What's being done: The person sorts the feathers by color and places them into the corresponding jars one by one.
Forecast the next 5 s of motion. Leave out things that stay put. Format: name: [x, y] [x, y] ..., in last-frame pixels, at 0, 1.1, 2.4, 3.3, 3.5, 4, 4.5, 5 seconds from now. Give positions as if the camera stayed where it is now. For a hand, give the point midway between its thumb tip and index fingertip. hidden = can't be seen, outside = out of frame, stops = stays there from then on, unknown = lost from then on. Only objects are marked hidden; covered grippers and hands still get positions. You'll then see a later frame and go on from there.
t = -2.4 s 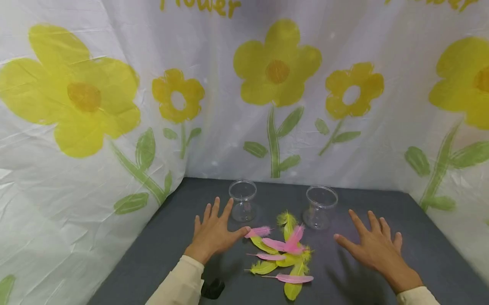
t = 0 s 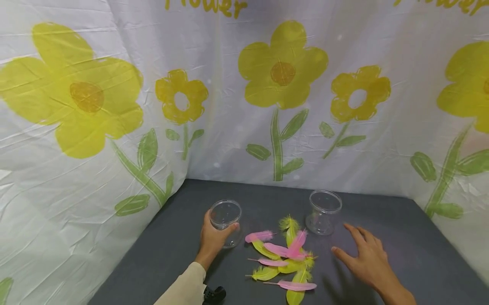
clear plastic jar: [227, 223] [224, 235] stops
pink feather: [282, 251] [282, 251] [285, 247] [235, 219] [229, 223] [226, 233] stops
left hand: [221, 215] [217, 226] stops
right hand: [333, 236] [309, 250] [307, 244] [255, 209] [246, 210] [232, 216] [255, 208] [282, 209]

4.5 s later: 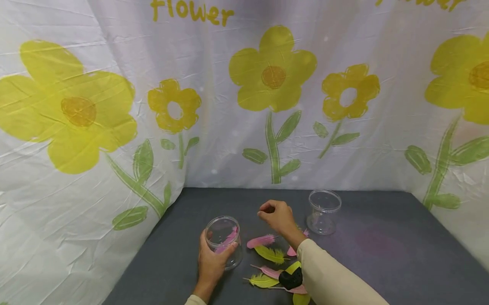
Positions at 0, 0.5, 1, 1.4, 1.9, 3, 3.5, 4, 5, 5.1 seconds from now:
pink feather: [293, 250] [293, 250] [293, 250] [293, 250] [295, 243] [276, 213] [232, 219] [217, 237] hidden hidden
right hand: [254, 212] [281, 211] [296, 218] [301, 222] [301, 226] [296, 191] [258, 193] [235, 215] [284, 205] [297, 207]

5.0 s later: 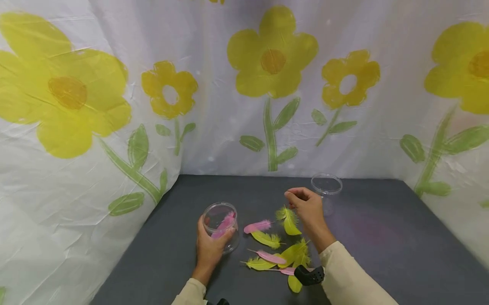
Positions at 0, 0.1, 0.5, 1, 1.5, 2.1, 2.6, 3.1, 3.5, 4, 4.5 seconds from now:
pink feather: [290, 271] [290, 271] [290, 271] [290, 271] [296, 271] [305, 248] [276, 202] [232, 206] [224, 221] hidden hidden
right hand: [282, 193] [295, 195] [315, 218] [311, 257] [308, 265] [313, 234] [287, 194] [240, 196] [225, 209] [238, 203] [282, 204]

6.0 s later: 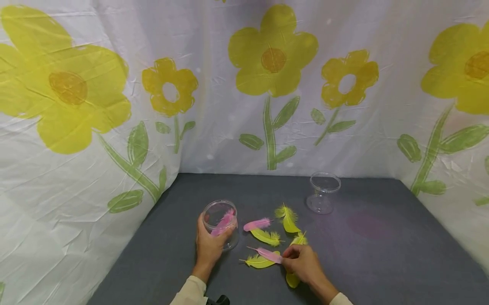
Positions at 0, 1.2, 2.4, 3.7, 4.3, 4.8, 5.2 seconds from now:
pink feather: [269, 255] [243, 195] hidden hidden hidden hidden hidden
pink feather: [258, 225] [258, 225] [258, 225] [256, 224] [254, 222] [261, 209] [246, 194]
right hand: [277, 259] [253, 187] [246, 190] [269, 217] [268, 216] [273, 193] [260, 179]

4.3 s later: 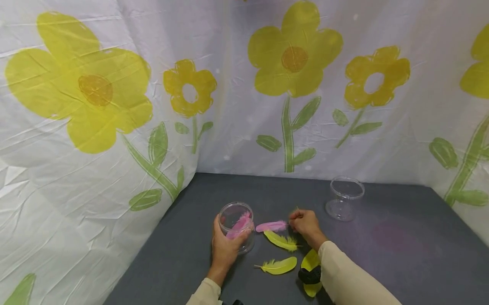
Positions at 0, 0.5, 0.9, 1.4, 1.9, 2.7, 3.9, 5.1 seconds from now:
clear plastic jar: [237, 226] [237, 228] [237, 227] [237, 228] [237, 228] [240, 209] [243, 199] [243, 199]
pink feather: [271, 226] [279, 214] [264, 197] [241, 221] [241, 225] hidden hidden hidden
left hand: [231, 221] [231, 220] [231, 220] [230, 221] [231, 220] [233, 201] [228, 188] [243, 215]
right hand: [285, 220] [290, 197] [277, 182] [248, 202] [248, 209] [294, 217] [361, 176] [348, 200]

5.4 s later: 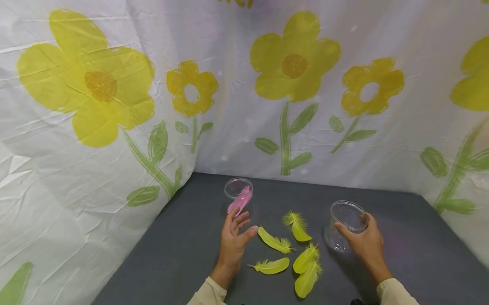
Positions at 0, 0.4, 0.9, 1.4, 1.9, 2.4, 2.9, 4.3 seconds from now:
clear plastic jar: [345, 225] [347, 231] stops
yellow feather: [274, 241] [274, 241] [275, 241] [276, 240] [294, 218] [341, 221] [355, 230] [348, 244]
left hand: [244, 216] [252, 214] [256, 223] [257, 227] [271, 204] [315, 205] [332, 213] [251, 235]

